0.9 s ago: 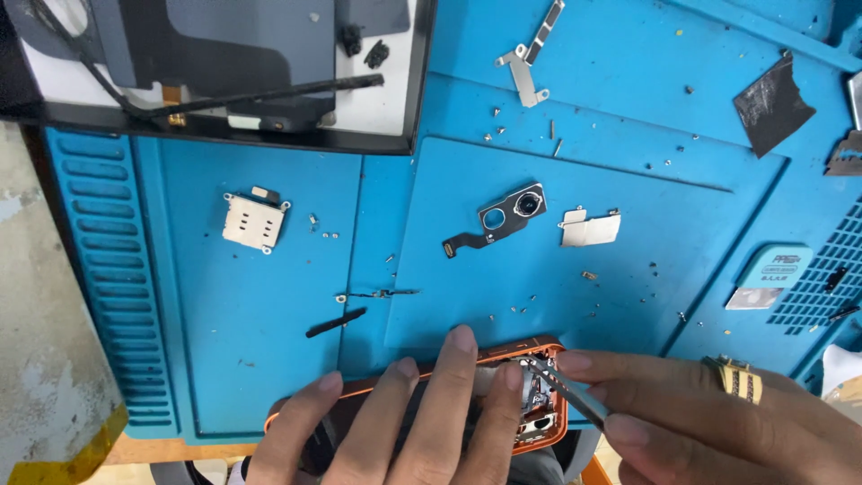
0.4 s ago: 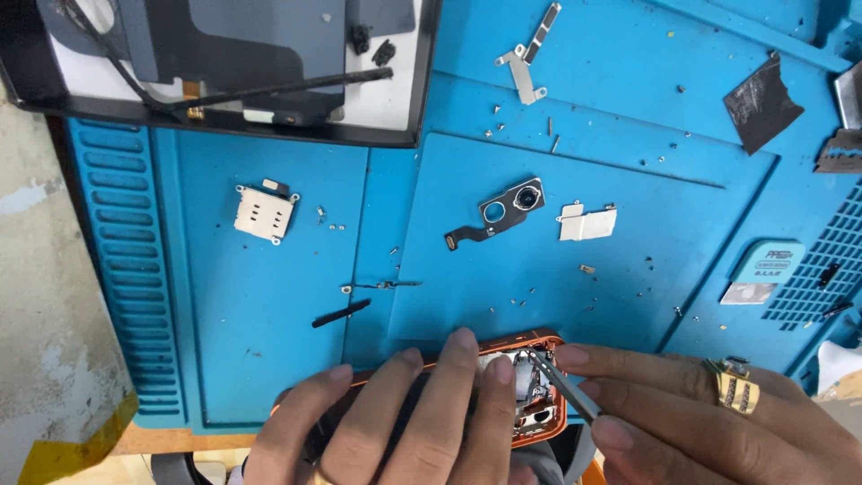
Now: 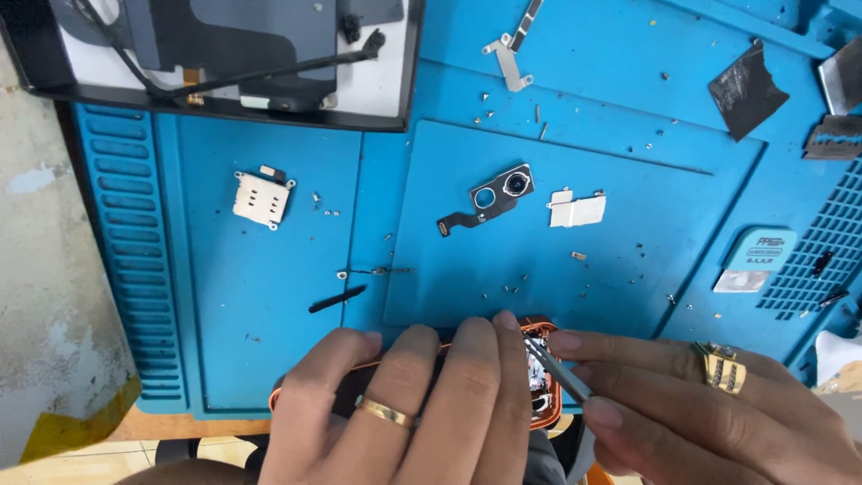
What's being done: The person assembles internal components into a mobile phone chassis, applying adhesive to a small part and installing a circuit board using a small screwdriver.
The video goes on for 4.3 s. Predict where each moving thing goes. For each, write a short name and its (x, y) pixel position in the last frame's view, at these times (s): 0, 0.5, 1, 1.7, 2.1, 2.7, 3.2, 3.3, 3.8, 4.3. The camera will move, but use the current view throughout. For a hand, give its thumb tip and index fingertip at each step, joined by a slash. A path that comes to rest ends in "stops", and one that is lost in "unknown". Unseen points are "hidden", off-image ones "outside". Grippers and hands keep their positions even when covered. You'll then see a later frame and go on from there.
metal tweezers: (571, 383) (566, 382) (571, 381) (574, 379) (575, 380) (575, 382) (574, 382) (573, 383) (782, 483) (544, 438)
orange phone chassis: (418, 393) (420, 392) (417, 391) (416, 392) (414, 394) (415, 398) (414, 398) (413, 398) (386, 416) (379, 407)
left hand: (530, 351)/(506, 339) (521, 349)/(502, 335) (519, 346)/(501, 338) (527, 359)/(498, 339) (525, 364)/(500, 346) (517, 362)/(501, 351) (522, 357)/(496, 354) (519, 358)/(498, 355) (493, 364)/(466, 388) (492, 388)/(444, 399)
right hand: outside/(569, 400) (586, 474)/(574, 401) (604, 483)/(578, 381) (620, 439)/(568, 346) (613, 479)/(576, 374) outside/(576, 387) (605, 471)/(575, 389) (606, 466)/(574, 395) (699, 431)/(672, 398) (529, 386)/(515, 337)

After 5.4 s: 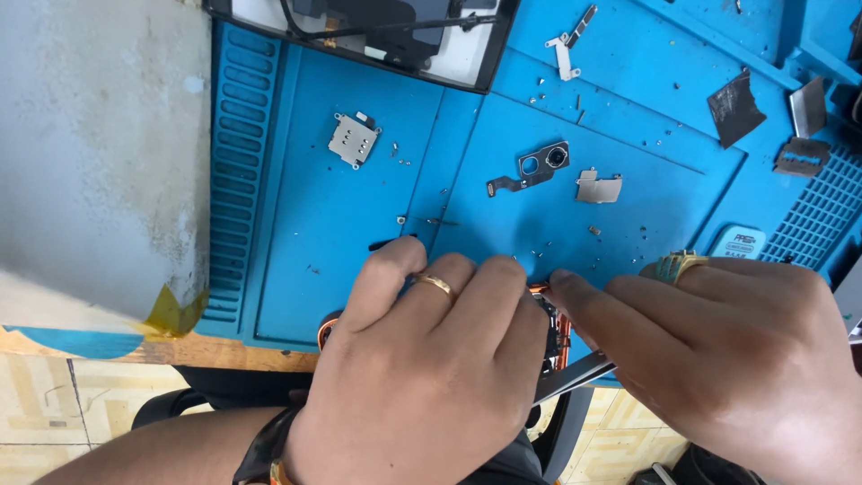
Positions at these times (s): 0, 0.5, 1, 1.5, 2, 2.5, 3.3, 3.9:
metal tweezers: (587, 369) (586, 369) (581, 382) (579, 385) (570, 375) (557, 366) stops
orange phone chassis: (444, 345) (444, 341) (443, 346) (445, 344) (442, 334) (436, 328) stops
left hand: (541, 295)/(510, 327) (547, 295)/(515, 313) (546, 290)/(506, 334) (588, 349)/(531, 310) (569, 319)/(527, 301) (566, 289)/(513, 305) (566, 326)/(516, 300) (558, 317)/(516, 298)
right hand: (577, 338)/(564, 288) (591, 338)/(565, 283) (574, 352)/(564, 286) (582, 339)/(561, 278) (569, 322)/(558, 275) (548, 323)/(559, 292) (551, 309)/(554, 274) (547, 302)/(559, 288)

